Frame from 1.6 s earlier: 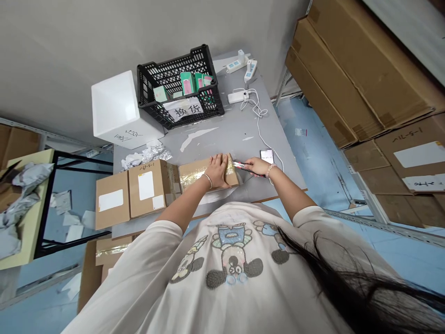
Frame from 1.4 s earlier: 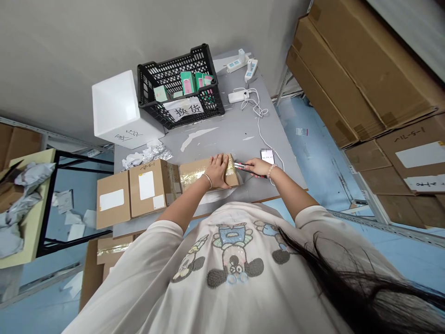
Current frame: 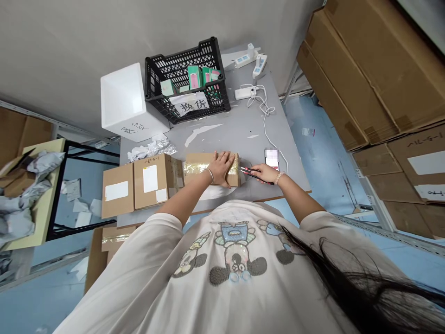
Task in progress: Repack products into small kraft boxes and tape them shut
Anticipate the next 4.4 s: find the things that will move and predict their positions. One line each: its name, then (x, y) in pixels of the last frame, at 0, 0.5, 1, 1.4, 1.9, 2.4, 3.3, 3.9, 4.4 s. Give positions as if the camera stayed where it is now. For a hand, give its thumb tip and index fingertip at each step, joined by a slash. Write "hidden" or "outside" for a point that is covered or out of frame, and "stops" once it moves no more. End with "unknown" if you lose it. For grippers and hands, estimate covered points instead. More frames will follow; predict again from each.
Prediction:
red and black utility knife: (253, 173) (250, 174) (250, 178) (249, 178) (264, 174) (254, 175) (251, 183) (256, 184) (255, 187)
right hand: (249, 173)/(247, 173) (249, 175)/(245, 175) (248, 177)/(245, 178) (247, 181)/(244, 182) (265, 174)/(262, 172) (253, 186)/(259, 173) (248, 189)/(253, 183) (255, 185)/(257, 182) (252, 191)/(259, 186)

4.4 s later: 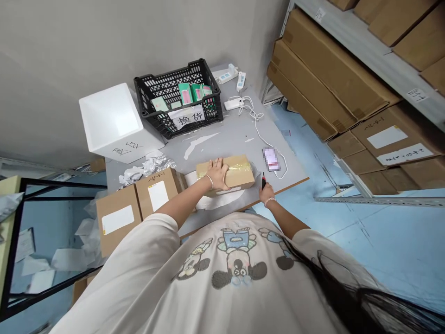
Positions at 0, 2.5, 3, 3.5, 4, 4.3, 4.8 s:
long taped kraft box: (225, 173) (228, 170) (224, 164) (224, 173) stops
red and black utility knife: (264, 184) (261, 183) (261, 183) (261, 183) (265, 176) (266, 175) (266, 163)
left hand: (229, 191)/(228, 169) (217, 174)/(210, 171) (201, 181)/(205, 178) unknown
right hand: (261, 188)/(265, 183) (240, 154)/(237, 155) (218, 186)/(221, 169) (219, 194)/(213, 180) (260, 182)/(267, 175) (261, 186)/(264, 180) (258, 162)/(256, 168)

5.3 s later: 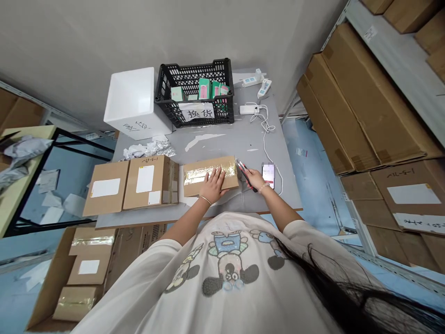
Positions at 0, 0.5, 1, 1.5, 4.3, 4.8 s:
red and black utility knife: (245, 173) (246, 173) (247, 176) (249, 184) hidden (208, 197)
left hand: (228, 189)/(225, 172) (228, 189)/(224, 171) (228, 188)/(224, 171) (227, 187)/(222, 170) (228, 190)/(225, 173) (190, 174)/(190, 164)
right hand: (244, 169)/(243, 175) (245, 170)/(243, 175) (244, 174)/(245, 180) (250, 185)/(251, 190) unknown

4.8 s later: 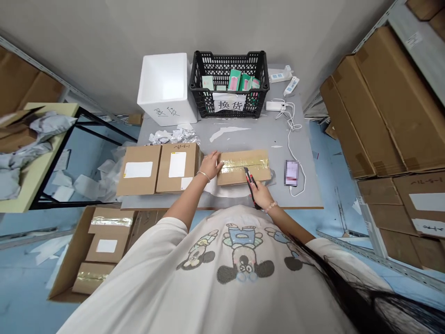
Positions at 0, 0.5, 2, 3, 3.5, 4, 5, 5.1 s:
red and black utility knife: (252, 185) (253, 171) (236, 158) (238, 159) (237, 159) (247, 175) (278, 199) (274, 199)
left hand: (222, 163)/(221, 154) (223, 170)/(217, 171) (230, 159)/(229, 147) (229, 159)/(228, 151) (229, 157)/(228, 152) (229, 157)/(228, 151) (249, 186)/(255, 168) (245, 197)/(262, 178)
right hand: (252, 182)/(250, 182) (255, 167)/(252, 169) (240, 163)/(241, 163) (240, 163)/(242, 163) (235, 169)/(238, 166) (248, 189)/(250, 183) (279, 195)/(276, 198) (276, 196)/(271, 198)

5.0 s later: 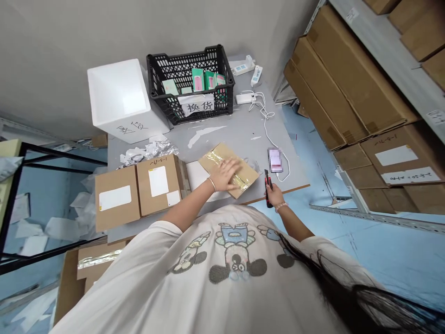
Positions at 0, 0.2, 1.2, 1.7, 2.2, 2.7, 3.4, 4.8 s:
red and black utility knife: (268, 188) (264, 190) (261, 182) (265, 187) (268, 183) (264, 179) (264, 177) (269, 172)
left hand: (237, 184)/(239, 165) (236, 196)/(248, 173) (249, 183)/(240, 160) stops
right hand: (268, 184)/(266, 188) (265, 186)/(261, 189) (260, 176)/(257, 180) (261, 181)/(260, 187) (266, 178)/(264, 183) (262, 173)/(260, 178) (262, 173)/(260, 179) (267, 175)/(269, 177)

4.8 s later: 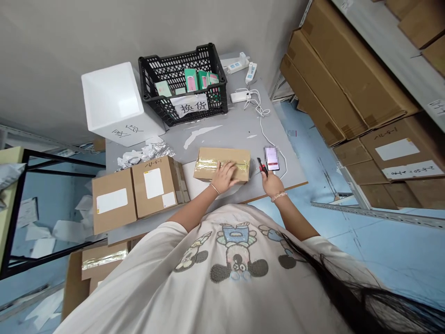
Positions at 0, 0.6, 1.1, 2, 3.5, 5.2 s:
red and black utility knife: (264, 171) (256, 167) (254, 175) stops
left hand: (237, 179)/(236, 165) (225, 165)/(225, 151) (222, 169)/(222, 153) (219, 159)/(219, 158) (252, 171)/(246, 169) (192, 180)/(186, 173)
right hand: (262, 174)/(265, 176) (254, 172)/(259, 166) (230, 186)/(226, 175) (230, 187)/(226, 177) (235, 159)/(239, 160) unknown

